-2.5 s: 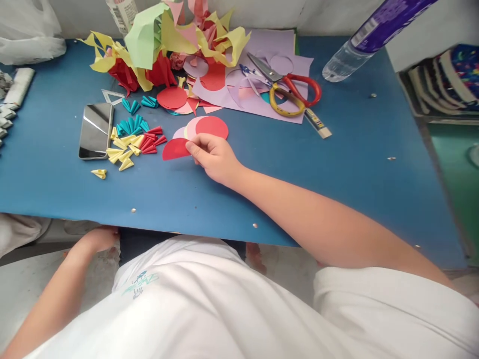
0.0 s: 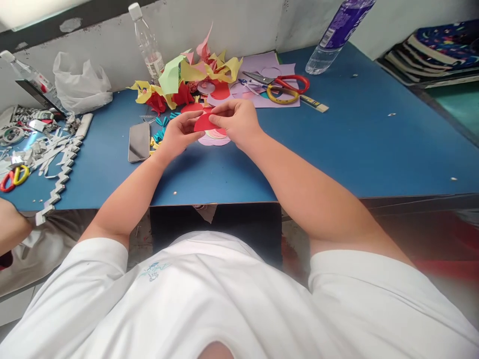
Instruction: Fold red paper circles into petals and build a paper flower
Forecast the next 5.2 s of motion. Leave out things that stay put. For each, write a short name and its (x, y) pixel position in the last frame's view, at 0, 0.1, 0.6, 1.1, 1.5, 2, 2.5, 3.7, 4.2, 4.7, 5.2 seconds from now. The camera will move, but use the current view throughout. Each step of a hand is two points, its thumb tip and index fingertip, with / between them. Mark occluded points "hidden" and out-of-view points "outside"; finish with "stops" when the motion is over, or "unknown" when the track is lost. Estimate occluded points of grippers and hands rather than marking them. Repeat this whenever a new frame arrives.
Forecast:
left hand: (210, 137)/(203, 119) (210, 136)/(203, 118) (206, 131)/(202, 116) (207, 130)/(203, 117) (203, 132)/(196, 124) (199, 116)/(188, 124) (207, 121)/(197, 126) (205, 122)/(196, 116) (207, 124)/(193, 126) (207, 125)/(195, 122) (208, 124)/(203, 120)
right hand: (204, 121)/(211, 116) (203, 121)/(211, 115) (201, 116)/(213, 112) (199, 114)/(216, 119) (195, 116)/(214, 120) (195, 118)/(211, 116) (197, 117)/(211, 116) (186, 137)/(201, 117) (190, 132)/(207, 124) (186, 127)/(208, 126) (188, 123)/(212, 125)

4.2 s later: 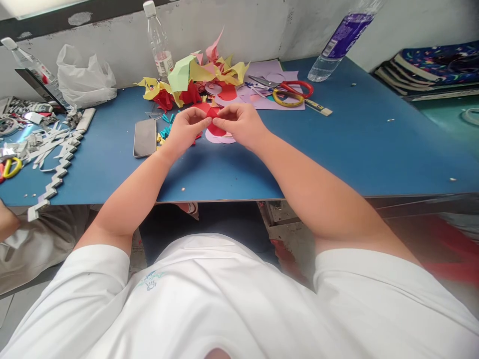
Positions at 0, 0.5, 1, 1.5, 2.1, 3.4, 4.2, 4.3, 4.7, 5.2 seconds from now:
red paper circle: (214, 121) (215, 124) (216, 123) (215, 123) (215, 124) (212, 124) (213, 124) (213, 123) (212, 121) (212, 135)
left hand: (217, 119)/(201, 121) (217, 120)/(205, 117) (218, 119)/(212, 116) (216, 117)/(213, 112) (217, 117)/(211, 116) (217, 115)/(212, 112) (220, 117)/(213, 107) (220, 116)/(213, 108) (216, 109)/(211, 110) (221, 120)/(212, 117)
right hand: (200, 126)/(217, 119) (198, 120)/(218, 121) (199, 117)/(222, 120) (201, 117)/(223, 118) (202, 115)/(225, 122) (202, 116)/(226, 123) (203, 113)/(227, 118) (204, 111)/(225, 119) (202, 106)/(226, 118) (204, 121)/(232, 136)

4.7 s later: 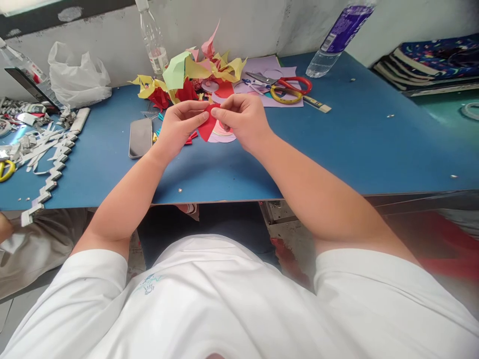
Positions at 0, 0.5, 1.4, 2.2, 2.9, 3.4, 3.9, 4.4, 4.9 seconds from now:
red paper circle: (208, 122) (207, 137) (213, 130) (214, 127) (214, 128) (210, 129) (204, 123) (203, 124) (201, 121)
left hand: (211, 109)/(207, 110) (214, 121)/(207, 118) (211, 119)/(201, 112) (215, 119)/(203, 109) (218, 109)/(205, 112) (211, 114)/(201, 112) (202, 109)/(198, 109) (213, 94)/(202, 111) (210, 97)/(196, 111)
right hand: (196, 107)/(222, 118) (196, 123)/(227, 138) (245, 97)/(229, 126) (212, 110)/(219, 124) (231, 91)/(223, 123) (219, 117)/(218, 114) (210, 124)/(214, 103) (216, 124)/(211, 106) (208, 125)/(209, 107)

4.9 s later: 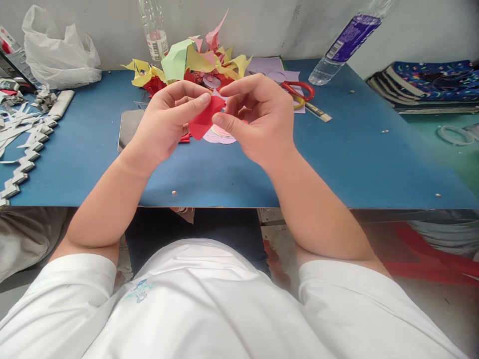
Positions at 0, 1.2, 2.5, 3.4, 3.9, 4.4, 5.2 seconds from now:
red paper circle: (205, 117) (204, 121) (215, 88) (217, 92) (220, 105) (219, 103) (217, 99)
left hand: (221, 88)/(201, 104) (215, 95)/(204, 105) (201, 86)/(195, 70) (215, 112)/(208, 109) (222, 122)/(222, 123) unknown
right hand: (216, 122)/(214, 101) (212, 130)/(214, 111) (217, 103)/(221, 105) (217, 117)/(235, 103) (208, 119)/(241, 99) (221, 105)/(263, 81) (210, 108)/(222, 93)

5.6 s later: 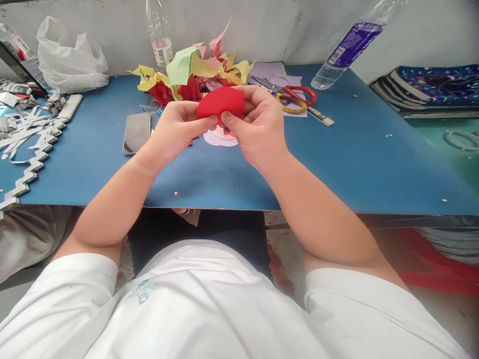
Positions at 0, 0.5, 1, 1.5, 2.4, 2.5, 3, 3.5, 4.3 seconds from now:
red paper circle: (220, 105) (209, 106) (209, 120) (211, 122) (217, 129) (218, 131) (215, 117) (217, 116) (219, 114)
left hand: (220, 123)/(213, 125) (223, 109)/(214, 126) (216, 103)/(209, 115) (226, 102)/(209, 115) (223, 117)/(216, 127) (221, 121)/(217, 129) (215, 102)/(205, 118) (213, 103)/(208, 102) (213, 102)/(203, 109)
right hand: (219, 116)/(226, 94) (223, 102)/(226, 106) (205, 114)/(221, 124) (204, 117)/(225, 122) (206, 116)/(224, 124) (206, 119)/(227, 125) (233, 101)/(253, 110) (208, 121)/(219, 105) (208, 123)/(217, 114)

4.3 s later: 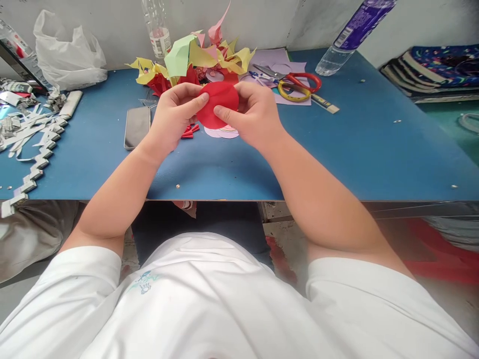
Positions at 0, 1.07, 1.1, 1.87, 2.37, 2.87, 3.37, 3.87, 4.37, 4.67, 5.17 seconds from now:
left hand: (211, 92)/(201, 99) (219, 93)/(205, 96) (220, 95)/(206, 98) (214, 109)/(208, 114) (221, 103)/(203, 112) (214, 98)/(204, 98) (226, 105)/(215, 86) (222, 110)/(213, 101) (210, 103)/(207, 106) (210, 98)/(207, 105) (212, 92)/(206, 108)
right hand: (206, 113)/(216, 105) (214, 116)/(211, 111) (213, 114)/(212, 111) (207, 112)/(217, 100) (217, 107)/(228, 100) (206, 129)/(212, 108) (199, 130)/(219, 109) (216, 118)/(221, 105) (213, 110)/(222, 110) (215, 110)/(220, 105) (211, 115)/(221, 120)

